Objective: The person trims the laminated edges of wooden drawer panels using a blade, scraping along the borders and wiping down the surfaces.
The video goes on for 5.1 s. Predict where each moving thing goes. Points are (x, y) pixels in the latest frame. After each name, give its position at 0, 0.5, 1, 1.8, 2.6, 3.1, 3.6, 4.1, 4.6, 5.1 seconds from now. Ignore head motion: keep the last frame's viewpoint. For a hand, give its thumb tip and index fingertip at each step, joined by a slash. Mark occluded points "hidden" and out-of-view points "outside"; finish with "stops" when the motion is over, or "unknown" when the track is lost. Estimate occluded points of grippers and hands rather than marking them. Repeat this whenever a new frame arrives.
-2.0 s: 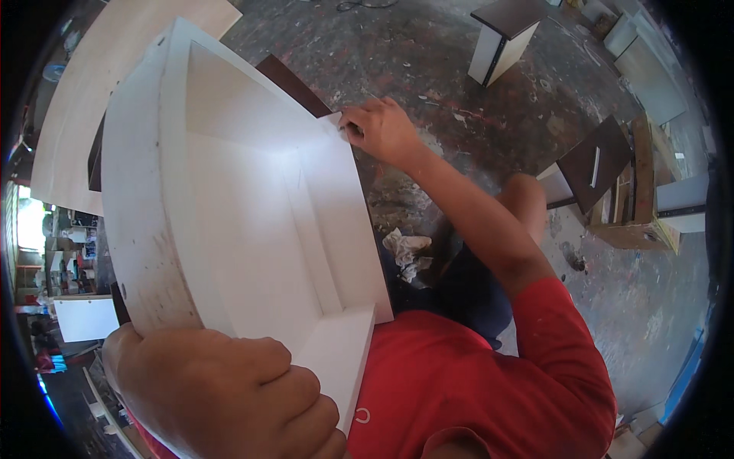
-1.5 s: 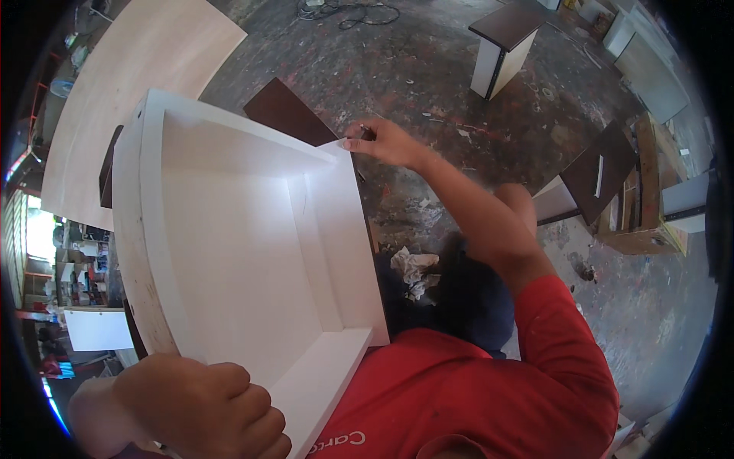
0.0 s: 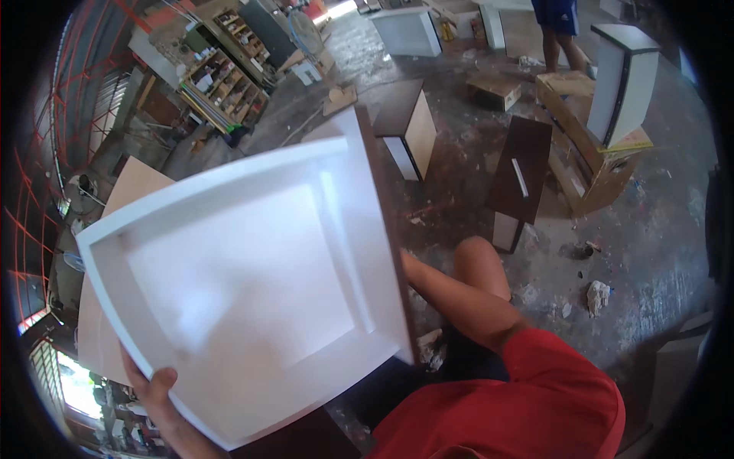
white drawer with plain brown front: (252, 275) (352, 229) (360, 267) (321, 234) (336, 231) stops
small metal blade: hidden (472, 193) (443, 235) (343, 196) (390, 273) (431, 340) (438, 351) (464, 346) (472, 350) hidden
left hand: (172, 363)/(136, 315) (301, 283)/(309, 257) (337, 266)/(361, 252) (380, 387)/(335, 394) (389, 361)/(384, 350) (435, 429)/(432, 421) outside/(430, 457) (347, 428)/(340, 423) (474, 322)/(480, 319) (514, 185)/(507, 186)
right hand: (358, 238)/(350, 230) (449, 193)/(439, 211) (417, 238)/(424, 241) (333, 199)/(349, 200) (386, 245)/(389, 234) (427, 347)/(427, 338) (433, 358)/(434, 349) (458, 349)/(459, 341) (468, 351)/(471, 343) (481, 279)/(485, 274)

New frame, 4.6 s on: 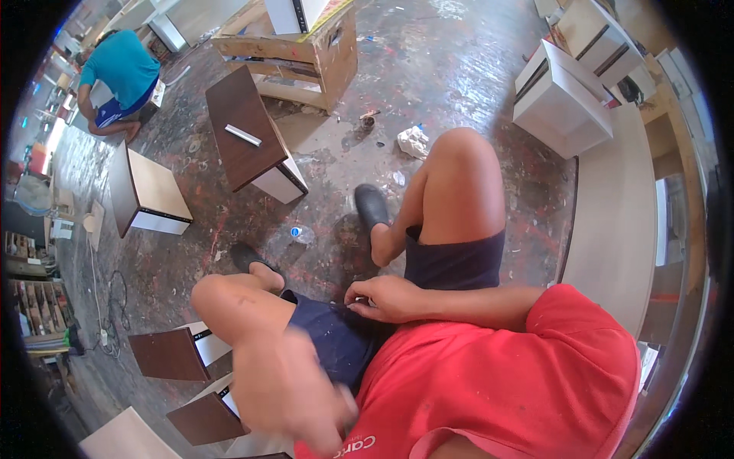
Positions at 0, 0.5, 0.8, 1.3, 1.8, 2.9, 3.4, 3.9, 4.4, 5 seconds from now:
brown-front drawer with metal handle: (252, 135) (252, 135) (256, 132) (260, 141) (267, 201) (272, 191) (273, 190) (270, 195) stops
small metal blade: (359, 302) hidden hidden hidden hidden (271, 118) (271, 117) (269, 120) (285, 181) (307, 252)
clear plastic bottle with blue cap: (300, 235) (297, 233) (359, 186) (443, 126) (451, 141) stops
left hand: (276, 348)/(282, 333) (242, 147)/(241, 153) (243, 171)/(248, 182) (244, 191)/(257, 189) (255, 272)/(264, 271) (262, 218)/(229, 208) (263, 217)/(230, 206) (259, 229)/(231, 208) (261, 222)/(228, 205) (257, 216)/(228, 205)
right hand: (357, 307)/(352, 298) (304, 241)/(303, 233) (307, 239)/(303, 228) (432, 121)/(444, 122) (444, 140)/(458, 143) (274, 119)/(274, 117) (272, 118)/(273, 116) (271, 122)/(273, 119) (286, 182)/(287, 179) (311, 254)/(311, 249)

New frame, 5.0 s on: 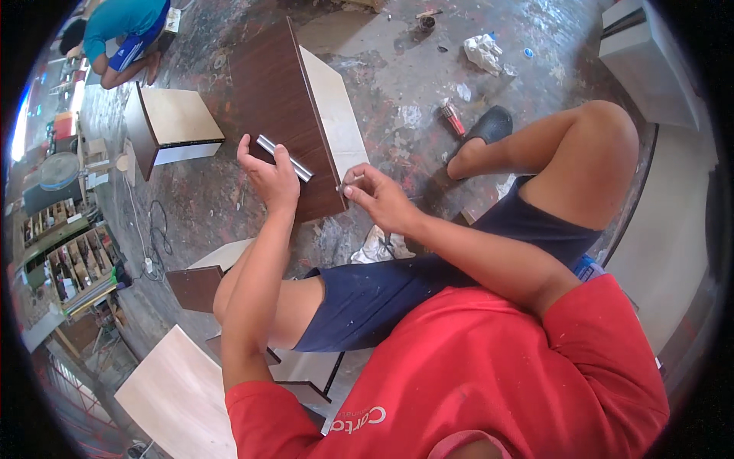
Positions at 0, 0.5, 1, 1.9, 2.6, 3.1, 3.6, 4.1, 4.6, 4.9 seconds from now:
small metal blade: (342, 187) (341, 201) (342, 199) (340, 180) (356, 79) (292, 11) (297, 17) (301, 33) (324, 130) (343, 201)
right hand: (345, 190)/(346, 182) (346, 198)/(345, 192) (347, 204)/(346, 196) (346, 180)/(345, 175) (357, 79)/(360, 71) (300, 6)/outside (301, 9)/(298, 5) (307, 27)/(303, 23) (336, 121)/(332, 116) (356, 189)/(349, 185)

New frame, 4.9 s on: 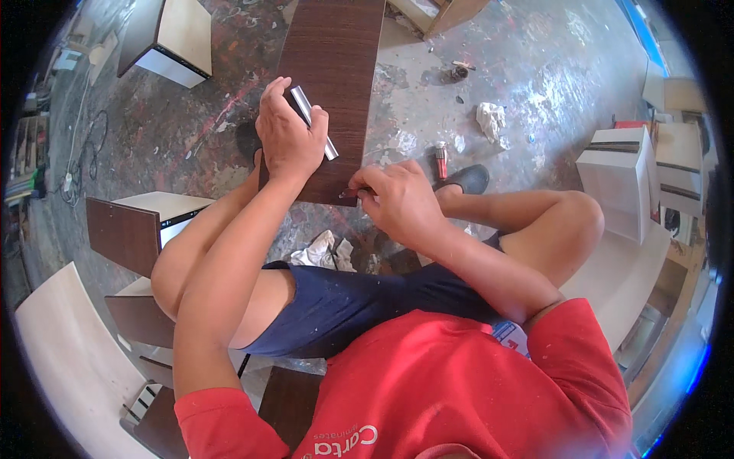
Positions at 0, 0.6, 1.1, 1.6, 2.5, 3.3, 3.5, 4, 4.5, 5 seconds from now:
brown-front drawer with metal handle: (323, 98) (316, 99) (318, 95) (330, 101) (335, 86) (341, 80) stops
small metal blade: (349, 195) (388, 209) (420, 177) (455, 115) (425, 88) (434, 76) (439, 70) (410, 133) stops
left hand: (315, 108)/(285, 78) (286, 45)/(269, 59) (295, 24)/(285, 51) (371, 57)/(334, 64) (366, 46)/(332, 48) (377, 40)/(343, 42) stops
right hand: (367, 189)/(361, 182) (388, 219)/(393, 199) (415, 180)/(424, 177) (459, 117)/(450, 115) (433, 86)/(430, 83) (437, 80)/(437, 76) (439, 77)/(440, 74) (412, 136)/(413, 130) (414, 139)/(416, 133) (410, 145)/(412, 140)

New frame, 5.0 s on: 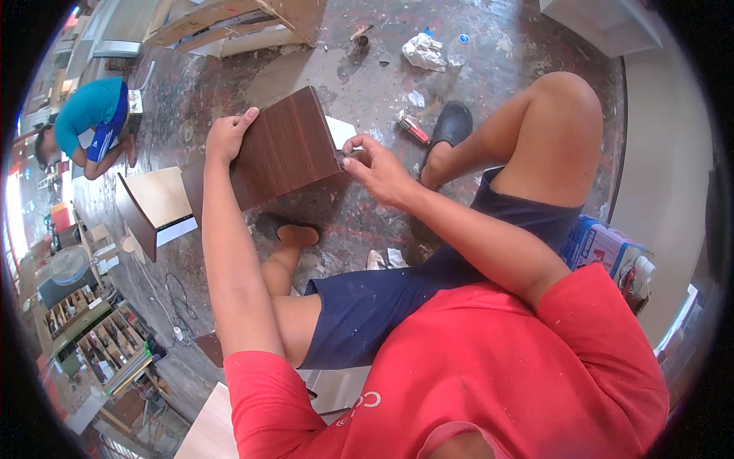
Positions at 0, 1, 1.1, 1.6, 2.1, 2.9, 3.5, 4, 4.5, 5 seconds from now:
brown-front drawer with metal handle: (267, 155) (263, 156) (262, 157) (258, 161) (265, 160) (265, 161) (265, 158) (258, 162) (258, 190) (268, 228)
small metal blade: (341, 154) (352, 150) (352, 128) (327, 78) (324, 67) (313, 79) (331, 135) (384, 162) (399, 127) (261, 145)
left hand: (257, 110)/(247, 127) (260, 107)/(251, 127) (260, 108)/(252, 128) (264, 108)/(254, 131) (266, 104)/(253, 132) (268, 104)/(254, 133) (267, 103)/(252, 131) (289, 98)/(274, 97) (337, 137)/(319, 140) (367, 262)/(351, 242)
right hand: (344, 167)/(345, 158) (333, 163)/(349, 148) (327, 149)/(345, 139) (313, 69)/(328, 67) (333, 63)/(331, 60) (319, 74)/(318, 67) (339, 129)/(337, 122) (385, 175)/(385, 158) (383, 136)/(396, 124) (257, 144)/(262, 139)

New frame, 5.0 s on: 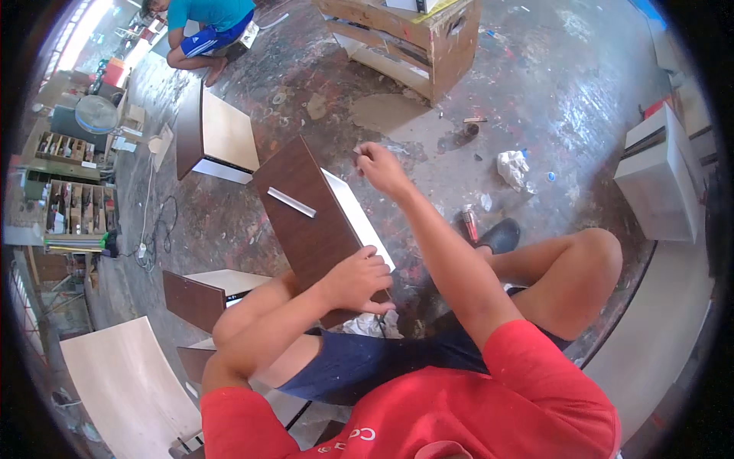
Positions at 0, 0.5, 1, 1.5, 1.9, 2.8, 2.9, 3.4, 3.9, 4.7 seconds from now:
small metal blade: (358, 158) (307, 136) (303, 134) (325, 188) (360, 250) (383, 291) (380, 283) (382, 291) (425, 214) (308, 129)
left hand: (389, 310)/(385, 285) (341, 248)/(309, 202) (342, 252)/(320, 206) (341, 251)/(319, 204) (337, 245)/(316, 200) (334, 241)/(315, 199) unknown
right hand: (356, 155)/(360, 154) (310, 140)/(308, 137) (309, 142)/(308, 136) (332, 191)/(330, 184) (367, 254)/(366, 246) (389, 292)/(386, 284) (388, 291)/(385, 282) (389, 297)/(387, 287) (413, 229)/(425, 215) (312, 123)/(308, 121)

